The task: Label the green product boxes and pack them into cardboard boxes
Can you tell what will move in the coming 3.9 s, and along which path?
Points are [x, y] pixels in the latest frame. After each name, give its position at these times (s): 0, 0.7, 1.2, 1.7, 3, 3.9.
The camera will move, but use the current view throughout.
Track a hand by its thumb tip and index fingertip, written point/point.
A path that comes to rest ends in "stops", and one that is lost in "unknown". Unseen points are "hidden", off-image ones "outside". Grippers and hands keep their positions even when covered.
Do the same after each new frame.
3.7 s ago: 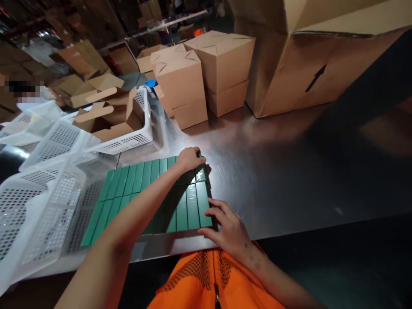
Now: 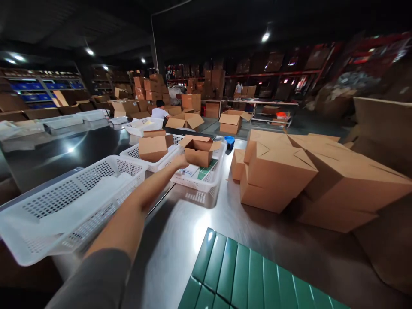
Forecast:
small white QR label sheet: [188, 172] [197, 155] hidden outside outside outside
QR code sticker: hidden hidden hidden outside [179, 298] [181, 301]
left hand: [192, 158]/[189, 154] [197, 146]/[195, 143] unknown

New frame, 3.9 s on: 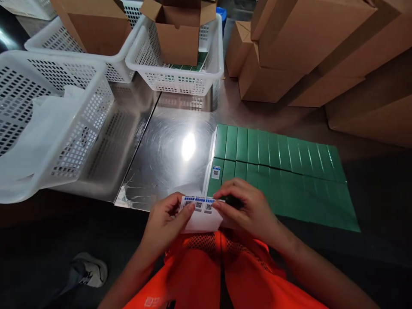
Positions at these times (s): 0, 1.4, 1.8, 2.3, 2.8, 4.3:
small white QR label sheet: [202, 215] [213, 224] [216, 226] [216, 227] [223, 233] [240, 231]
QR code sticker: [209, 206] [230, 173] stops
QR code sticker: [199, 205] [214, 209] [248, 172] [241, 175] [245, 176] [245, 176]
QR code sticker: [189, 203] [206, 209] [208, 212] [209, 213] [226, 214] [266, 183]
left hand: [194, 204]/[191, 210] [210, 211]/[205, 218] [214, 211]/[206, 223] [213, 212]/[206, 224] [222, 205]/[221, 223] [218, 241]/[237, 230]
right hand: [215, 205]/[215, 201] [221, 208]/[220, 206] [253, 168]/[254, 172] [243, 169]/[249, 173] [227, 216]/[224, 210] [265, 220]/[256, 199]

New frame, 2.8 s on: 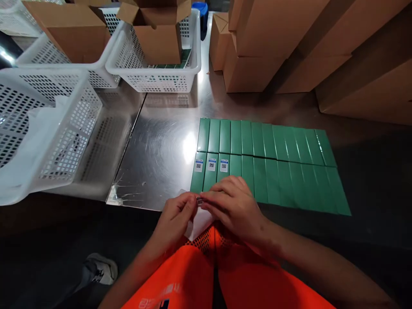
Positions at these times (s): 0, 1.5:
small white QR label sheet: [200, 221] [213, 216]
QR code sticker: [200, 202] [240, 169]
left hand: [199, 194]/[201, 211] [193, 228]/[210, 215]
right hand: [205, 204]/[201, 199] [236, 204]/[232, 186]

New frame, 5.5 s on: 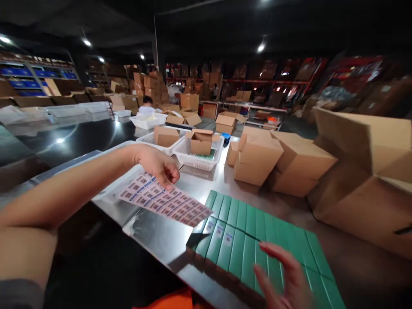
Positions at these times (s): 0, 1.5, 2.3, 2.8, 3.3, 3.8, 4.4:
large QR label sheet: [164, 200] [209, 250] [205, 250] [202, 252] [201, 258] [199, 259] [202, 252]
QR code sticker: hidden hidden [221, 248] [216, 253] [242, 244] [238, 243] [236, 241]
QR code sticker: hidden hidden [212, 244] [207, 251] [206, 258] [205, 261] [210, 256]
QR code sticker: hidden hidden [209, 234] [203, 238] [201, 243] [200, 244] [202, 238]
QR code sticker: hidden hidden [196, 234] [192, 238] [192, 243] [191, 246] [195, 242]
left hand: [171, 190]/[172, 179] [189, 241]/[186, 209] [202, 246]/[201, 240] [199, 244]/[200, 237] [201, 247]/[200, 247] [200, 248]/[199, 248] [204, 243]/[198, 245]

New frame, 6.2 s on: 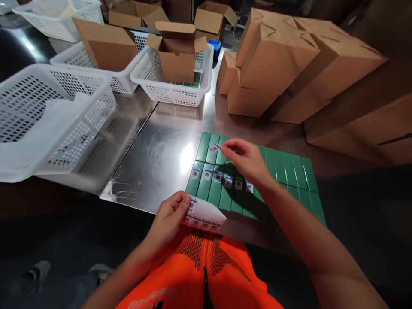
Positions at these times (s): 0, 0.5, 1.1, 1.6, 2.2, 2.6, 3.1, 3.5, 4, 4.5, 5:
large QR label sheet: [203, 215] [185, 219] [188, 213] [190, 212] [189, 213] [187, 216] [188, 212] [179, 209] [185, 207] [188, 213] [190, 212]
QR code sticker: [214, 149] [205, 143] stops
QR code sticker: [192, 203] [177, 208] [180, 202] [185, 197] [210, 139] [214, 145] stops
QR code sticker: hidden hidden hidden hidden hidden hidden hidden hidden [200, 196] [225, 144] [223, 146]
QR code sticker: hidden hidden hidden hidden hidden hidden hidden hidden [178, 196] [185, 199] [187, 200]
left hand: [196, 196]/[192, 208] [176, 201]/[177, 214] [176, 195]/[180, 205] [178, 191]/[188, 200] [178, 191]/[179, 203] [177, 195]/[179, 207] [176, 191]/[178, 203] [166, 182]/[169, 176] [179, 195]/[172, 200] [184, 198]/[177, 203] [186, 200]/[178, 205]
right hand: [218, 150]/[220, 152] [201, 139]/[210, 141] [205, 141]/[217, 122] [186, 197]/[183, 191] [212, 141]/[215, 144] [209, 144]/[219, 144] [212, 143]/[221, 125] [193, 211]/[185, 195] [200, 201]/[197, 198] [219, 137]/[228, 143] [220, 143]/[222, 143]

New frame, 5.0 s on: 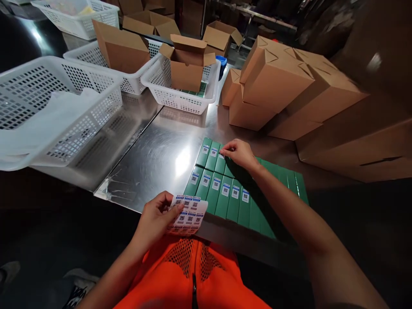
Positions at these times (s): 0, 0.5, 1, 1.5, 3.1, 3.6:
large QR label sheet: [187, 215] [190, 213] [197, 217] [195, 217] hidden [202, 217]
QR code sticker: [195, 204] [198, 202] [237, 152] [233, 157] stops
QR code sticker: [187, 203] [188, 201] [195, 204] [195, 204] [242, 159] [243, 158]
right hand: [220, 151]/[222, 151] [200, 191]/[202, 187] [234, 146]/[240, 152] [229, 153]/[238, 157] [239, 155]/[246, 159] [220, 178]/[222, 171]

